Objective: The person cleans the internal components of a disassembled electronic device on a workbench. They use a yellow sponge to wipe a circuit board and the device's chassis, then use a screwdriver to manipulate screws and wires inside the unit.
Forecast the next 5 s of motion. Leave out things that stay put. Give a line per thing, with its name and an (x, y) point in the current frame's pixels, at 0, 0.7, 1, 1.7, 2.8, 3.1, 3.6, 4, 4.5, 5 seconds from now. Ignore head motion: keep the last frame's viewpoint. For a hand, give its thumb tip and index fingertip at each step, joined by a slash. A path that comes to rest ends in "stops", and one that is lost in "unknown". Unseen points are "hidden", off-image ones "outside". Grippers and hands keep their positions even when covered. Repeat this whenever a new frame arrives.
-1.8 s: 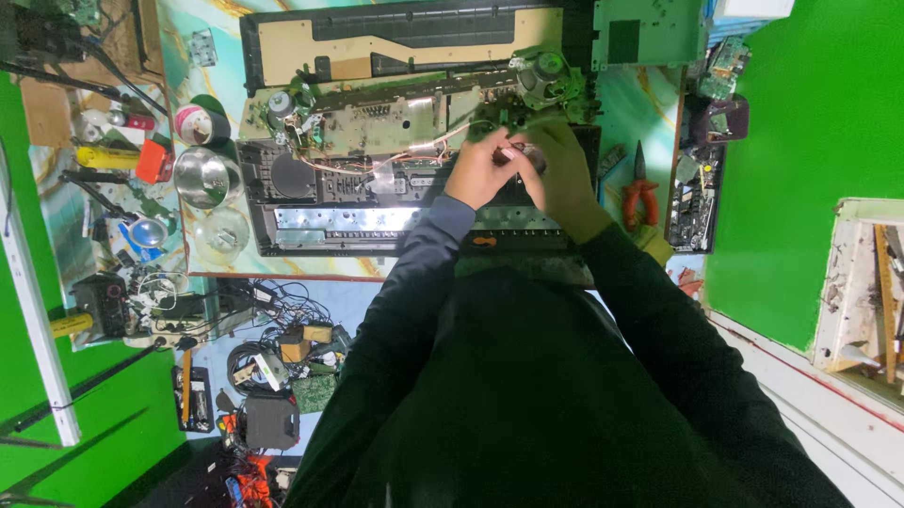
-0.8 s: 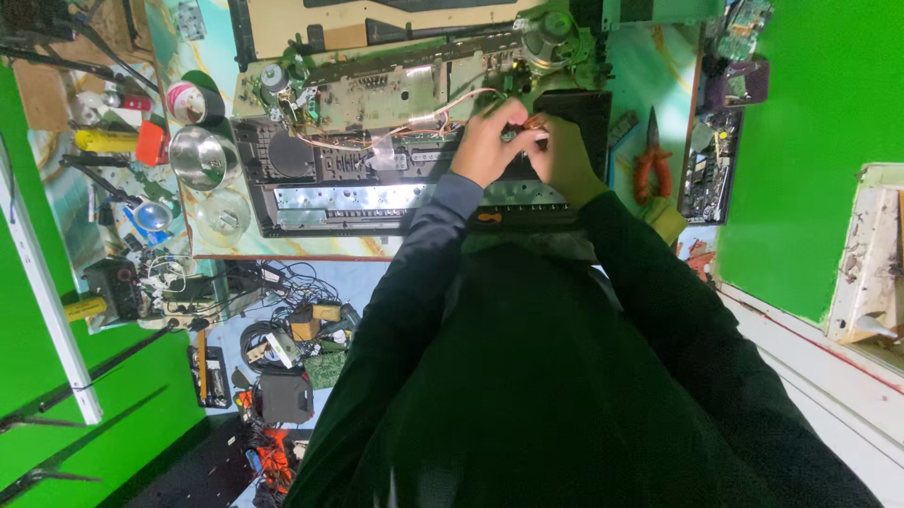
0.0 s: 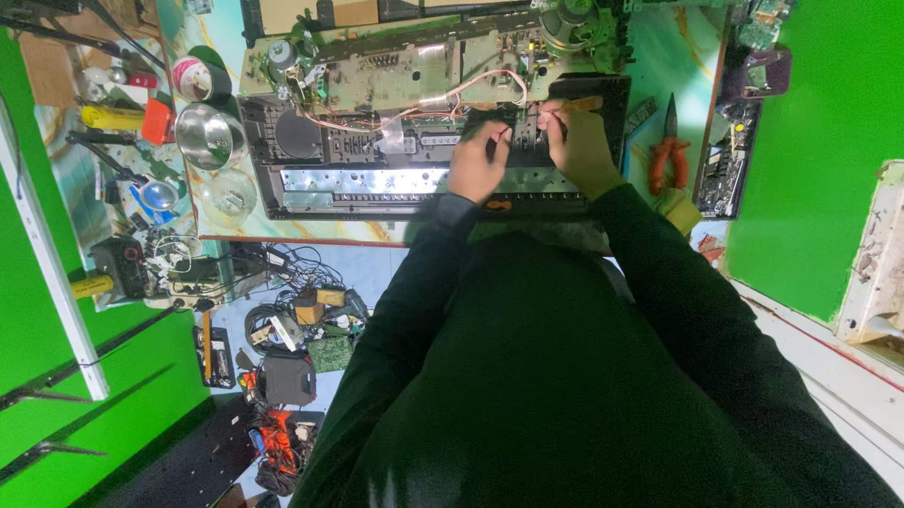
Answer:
small screwdriver with translucent orange handle: (576, 104) (576, 106) (574, 108) (579, 107) (557, 219) (536, 254) (542, 242) (531, 250) stops
long screwdriver with orange and black handle: (496, 205) (496, 205) (496, 205) (496, 205) (496, 205) (496, 205) (496, 205) (496, 205) (617, 159) (644, 139)
left hand: (505, 138)/(504, 127) (503, 140)/(500, 130) (501, 140)/(499, 130) (499, 144)/(500, 133) (490, 223)/(487, 218) (475, 240)/(468, 236) (455, 229)/(463, 205) (460, 216)/(479, 197) (531, 179)/(539, 165) (525, 143)/(535, 125)
right hand: (550, 117)/(544, 109) (548, 116)/(543, 110) (547, 118)/(543, 112) (547, 116)/(544, 110) (599, 193)/(588, 198) (575, 237)/(568, 239) (549, 247)/(547, 239) (498, 240)/(498, 232) (586, 166)/(577, 168) (542, 135)/(542, 134)

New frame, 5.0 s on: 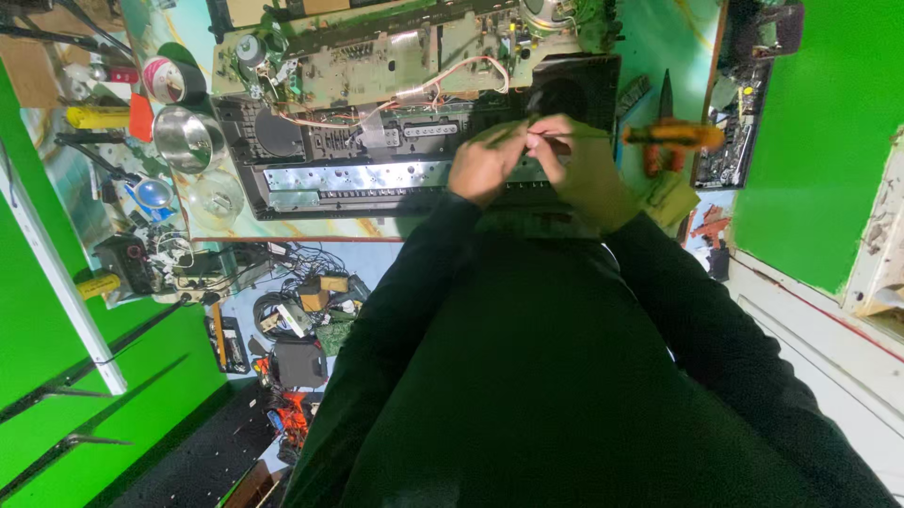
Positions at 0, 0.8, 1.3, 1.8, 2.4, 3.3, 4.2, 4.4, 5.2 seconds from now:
long screwdriver with orange and black handle: (647, 135) (613, 142) (614, 137) (623, 137) (708, 175) (482, 183) (416, 301) (441, 306) (559, 324)
left hand: (520, 143)/(529, 123) (523, 119)/(509, 109) (523, 118)/(506, 105) (522, 127)/(505, 105) (504, 165)/(512, 148) (400, 235)/(414, 251) (402, 342)/(413, 343) (437, 344)/(440, 346) (551, 358)/(557, 361)
right hand: (536, 136)/(536, 134) (538, 122)/(544, 119) (537, 121)/(543, 119) (541, 122)/(544, 119) (556, 175)/(558, 169) (450, 274)/(452, 283) (407, 371)/(410, 356) (438, 372)/(442, 363) (557, 382)/(554, 372)

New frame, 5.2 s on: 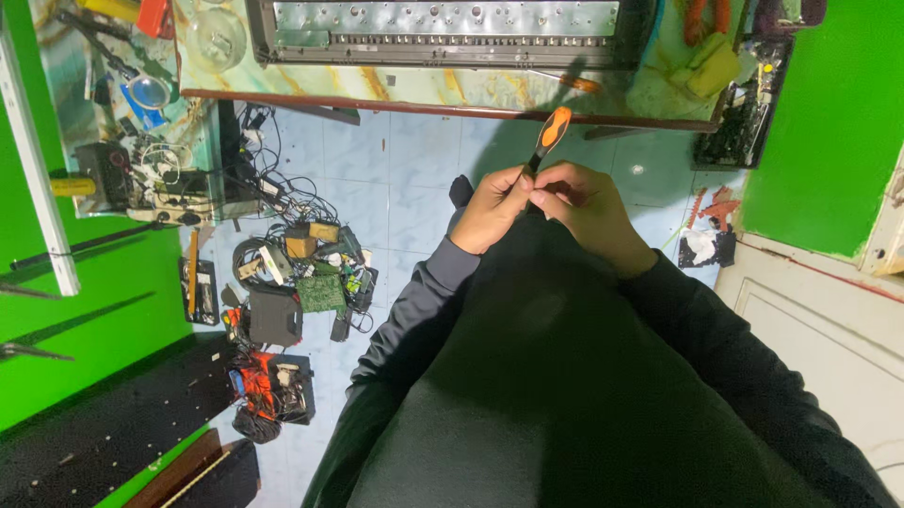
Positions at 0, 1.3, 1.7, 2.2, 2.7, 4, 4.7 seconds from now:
long screwdriver with orange and black handle: (542, 147) (313, 76) (281, 66) (265, 51) (282, 78) (470, 88) (486, 92)
left hand: (531, 178)/(535, 198) (308, 109)/(320, 118) (276, 94)/(291, 108) (265, 90)/(275, 68) (282, 90)/(299, 98) (471, 108)/(480, 114) (488, 106)/(496, 107)
right hand: (534, 196)/(533, 187) (336, 97)/(331, 88) (302, 89)/(304, 81) (279, 92)/(288, 87) (290, 93)/(295, 92) (489, 95)/(485, 79) (499, 106)/(499, 91)

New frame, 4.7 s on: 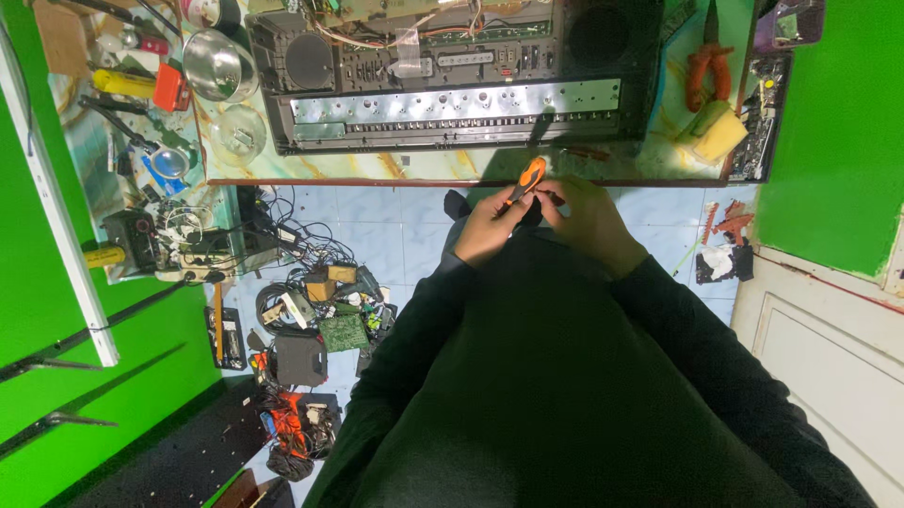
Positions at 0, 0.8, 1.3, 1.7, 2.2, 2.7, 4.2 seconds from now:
long screwdriver with orange and black handle: (524, 183) (521, 174) (511, 180) (491, 198) (493, 204) (464, 157) (609, 177)
left hand: (528, 199)/(535, 195) (525, 192)/(530, 187) (518, 192)/(524, 186) (502, 199)/(506, 194) (505, 207)/(507, 206) (472, 167)/(486, 163) (466, 114)/(471, 126)
right hand: (541, 202)/(540, 187) (537, 191)/(540, 182) (547, 187)/(550, 179) (551, 180)/(553, 177) (553, 183)/(558, 173) (525, 228)/(517, 220) (486, 128)/(489, 117)

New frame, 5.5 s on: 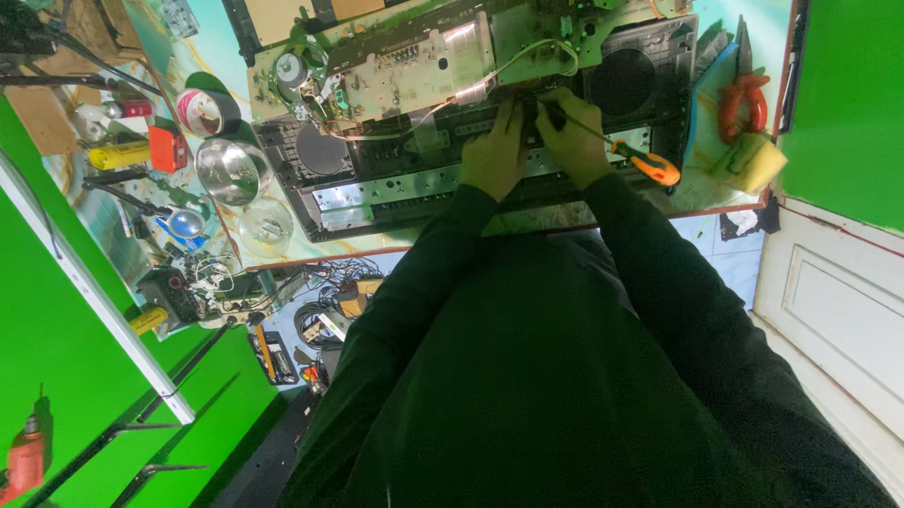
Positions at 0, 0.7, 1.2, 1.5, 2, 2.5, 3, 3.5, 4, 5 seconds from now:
long screwdriver with orange and black handle: (631, 155) (596, 123) (546, 152) (545, 119) (542, 92) (533, 103) (533, 101) (531, 104) (539, 112) (547, 114)
left hand: (522, 151)/(516, 107) (514, 149)/(515, 106) (533, 150)/(544, 116) (530, 116)/(531, 101) (530, 111)/(522, 56) (531, 114)/(530, 88) (536, 111)/(538, 76) (553, 108)/(549, 76) (550, 128)/(557, 96) (534, 125)/(528, 102)
right hand: (539, 110)/(542, 100) (545, 109)/(537, 91) (528, 122)/(526, 105) (562, 109)/(558, 83) (534, 100)/(555, 67) (540, 107)/(534, 78) (544, 110)/(535, 77) (543, 116)/(544, 84) (537, 121)/(545, 91) (544, 133)/(548, 95)

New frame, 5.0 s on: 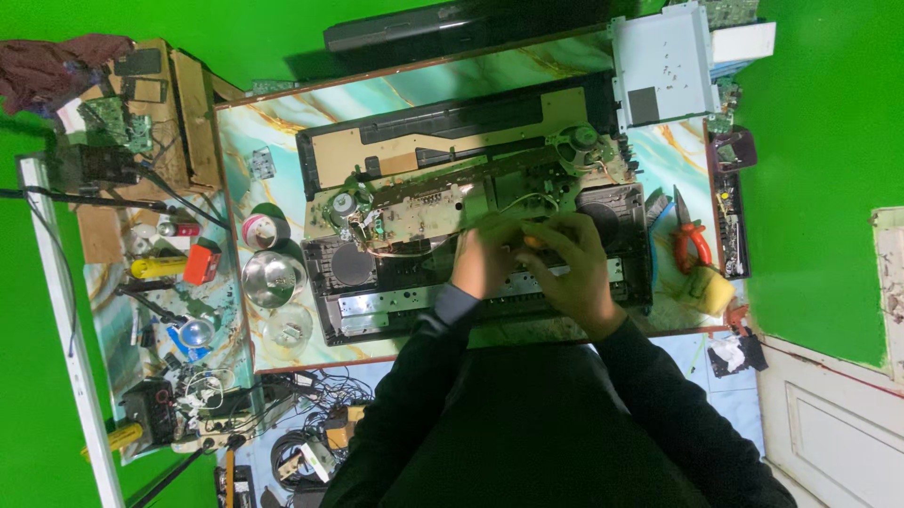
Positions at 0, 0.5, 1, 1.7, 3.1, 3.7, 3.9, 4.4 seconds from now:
long screwdriver with orange and black handle: (533, 241) (531, 229) (540, 224) (531, 227) (549, 218) (587, 226) (594, 238) (650, 279)
left hand: (524, 250)/(519, 234) (532, 241)/(534, 213) (537, 237)/(540, 215) (536, 240)/(543, 213) (549, 236)/(552, 208) (503, 241)/(508, 226) (489, 250)/(497, 246) (488, 265)/(499, 252)
right hand: (531, 252)/(533, 227) (538, 236)/(532, 215) (547, 222)/(537, 205) (538, 231)/(527, 205) (571, 243)/(572, 204) (543, 233)/(540, 224) (546, 232)/(544, 225) (551, 272)/(539, 281)

